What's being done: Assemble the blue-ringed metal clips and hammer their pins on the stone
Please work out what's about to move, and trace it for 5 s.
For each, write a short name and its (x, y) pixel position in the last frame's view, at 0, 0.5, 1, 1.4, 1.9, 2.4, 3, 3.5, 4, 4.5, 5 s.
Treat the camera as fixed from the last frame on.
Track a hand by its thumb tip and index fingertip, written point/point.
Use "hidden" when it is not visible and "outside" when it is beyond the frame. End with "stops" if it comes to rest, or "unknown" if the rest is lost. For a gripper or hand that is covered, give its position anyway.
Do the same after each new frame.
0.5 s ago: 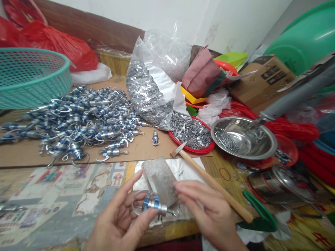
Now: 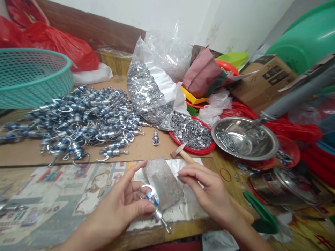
wooden-handled hammer: (198, 167) (198, 167) (205, 177) (205, 196) (201, 205) (206, 180) stops
blue-ringed metal clip: (154, 204) (152, 204) (154, 204) (154, 204) (153, 205) (158, 197) (160, 194) (158, 198) (154, 202) (155, 205) (153, 205)
left hand: (154, 202)/(145, 165) (153, 205)/(145, 163) (153, 205)/(144, 163) (153, 205)/(144, 164) (153, 206)/(144, 162) (156, 194)/(157, 193) (153, 194)/(161, 178) (152, 198)/(158, 197) (156, 210)/(154, 190) (149, 198)/(155, 205) (150, 196)/(147, 170)
right hand: (183, 177)/(175, 178) (157, 194)/(149, 199) (194, 171)/(195, 163) (212, 209)/(201, 185) (210, 212)/(190, 194) (199, 146)/(193, 145) (168, 182)/(162, 180) (162, 212)/(158, 203) (163, 211)/(155, 205) (169, 220)/(153, 216) (187, 147)/(181, 148)

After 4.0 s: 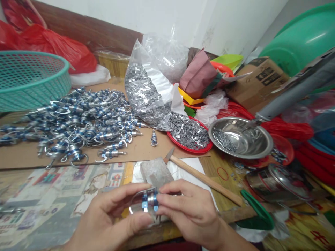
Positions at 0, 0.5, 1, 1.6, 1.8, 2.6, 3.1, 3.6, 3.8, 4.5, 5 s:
wooden-handled hammer: (203, 178) (203, 178) (203, 178) (203, 178) (203, 178) (203, 178) (198, 176) (207, 192) (201, 200) (206, 187) (206, 187)
blue-ringed metal clip: (152, 200) (153, 203) (152, 204) (150, 202) (148, 203) (148, 200) (151, 204) (150, 203) (149, 203) (148, 203) (144, 196)
left hand: (154, 208)/(152, 189) (147, 197)/(153, 204) (148, 195)/(146, 170) (148, 193)/(144, 164) (148, 194)/(146, 165) (150, 194)/(150, 177) (150, 196)/(154, 194) (149, 192)/(140, 179) (149, 194)/(137, 178) (144, 193)/(143, 185) (139, 192)/(139, 196)
right hand: (161, 209)/(153, 203) (167, 217)/(151, 213) (184, 146)/(179, 148) (169, 159)/(168, 160) (155, 186)/(144, 191) (153, 212)/(149, 216) (187, 168)/(184, 161) (207, 206)/(198, 182) (199, 206)/(180, 185) (171, 201)/(171, 169) (155, 210)/(155, 176)

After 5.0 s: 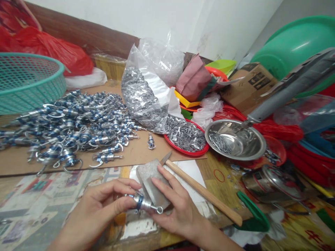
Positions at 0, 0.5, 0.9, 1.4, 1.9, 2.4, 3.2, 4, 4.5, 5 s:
blue-ringed metal clip: (140, 202) (157, 199) (157, 198) (155, 199) (155, 200) (152, 202) (150, 199) (147, 200) (147, 201) (145, 202)
left hand: (136, 198)/(135, 202) (150, 196)/(154, 192) (148, 197)/(153, 190) (147, 197)/(152, 191) (146, 199)/(145, 172) (147, 201)/(153, 195) (148, 200)/(150, 186) (148, 199)/(139, 182) stops
right hand: (152, 216)/(152, 180) (183, 142)/(183, 141) (183, 144)/(184, 142) (184, 141)/(186, 143) (160, 185)/(150, 189) (161, 216)/(150, 211) (186, 145)/(180, 145) (181, 151)/(179, 148) (157, 189)/(154, 177) (145, 193)/(146, 195)

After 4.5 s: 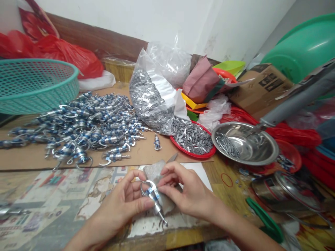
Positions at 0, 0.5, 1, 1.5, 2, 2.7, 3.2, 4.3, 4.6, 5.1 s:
wooden-handled hammer: (177, 162) (177, 162) (177, 162) (177, 162) (203, 187) (201, 195) (214, 193) stops
blue-ringed metal clip: (155, 200) (153, 202) (153, 201) (153, 199) (153, 201) (149, 205) (40, 213) stops
blue-ringed metal clip: (81, 154) (81, 154) (81, 154) (81, 154) (81, 154) (81, 154) hidden (154, 190) (159, 190) (155, 189)
right hand: (164, 189)/(160, 177) (152, 192)/(152, 195) (153, 189)/(152, 186) (152, 188)/(144, 192) (194, 184)/(191, 178) (198, 201)/(184, 181) (199, 153)/(196, 151) (200, 139)/(199, 141) (163, 177)/(162, 184) (159, 188)/(159, 196)

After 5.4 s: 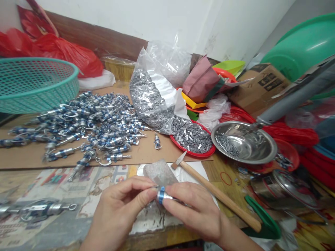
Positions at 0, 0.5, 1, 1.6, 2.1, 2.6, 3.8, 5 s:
wooden-handled hammer: (215, 191) (215, 191) (215, 191) (215, 191) (215, 191) (215, 191) (215, 191) (214, 202)
blue-ringed metal clip: (163, 196) (163, 208) (157, 203) (157, 203) (156, 205) (157, 207) (152, 201) (155, 202)
left hand: (155, 190)/(157, 193) (158, 200)/(163, 205) (157, 197)/(151, 170) (157, 203)/(152, 168) (158, 208)/(150, 174) (157, 205)/(151, 174) (157, 203)/(146, 184) (156, 204)/(145, 182)
right hand: (174, 209)/(160, 205) (169, 213)/(162, 205) (199, 147)/(194, 146) (184, 158)/(180, 158) (172, 179)/(162, 177) (171, 179)/(165, 183) (166, 205)/(153, 197) (211, 212)/(194, 189)

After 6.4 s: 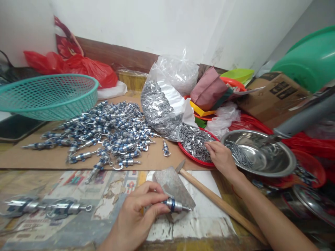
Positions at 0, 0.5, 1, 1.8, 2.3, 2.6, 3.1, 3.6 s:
wooden-handled hammer: (220, 203) (220, 203) (220, 203) (220, 203) (220, 203) (220, 203) (220, 203) (210, 195)
blue-ringed metal clip: (172, 205) (172, 202) (175, 205) (169, 214) (167, 214) stops
left hand: (166, 204)/(175, 202) (164, 205)/(166, 187) (170, 203)/(175, 205) (170, 205)/(163, 182) (167, 203)/(160, 176) (167, 203)/(160, 175) (168, 203)/(161, 175) (166, 206)/(166, 185)
right hand: (205, 146)/(200, 146) (181, 198)/(168, 195) (184, 221)/(175, 213) (185, 183)/(181, 185) (202, 145)/(197, 144) (174, 201)/(170, 208) (165, 204)/(162, 201) (202, 193)/(200, 184)

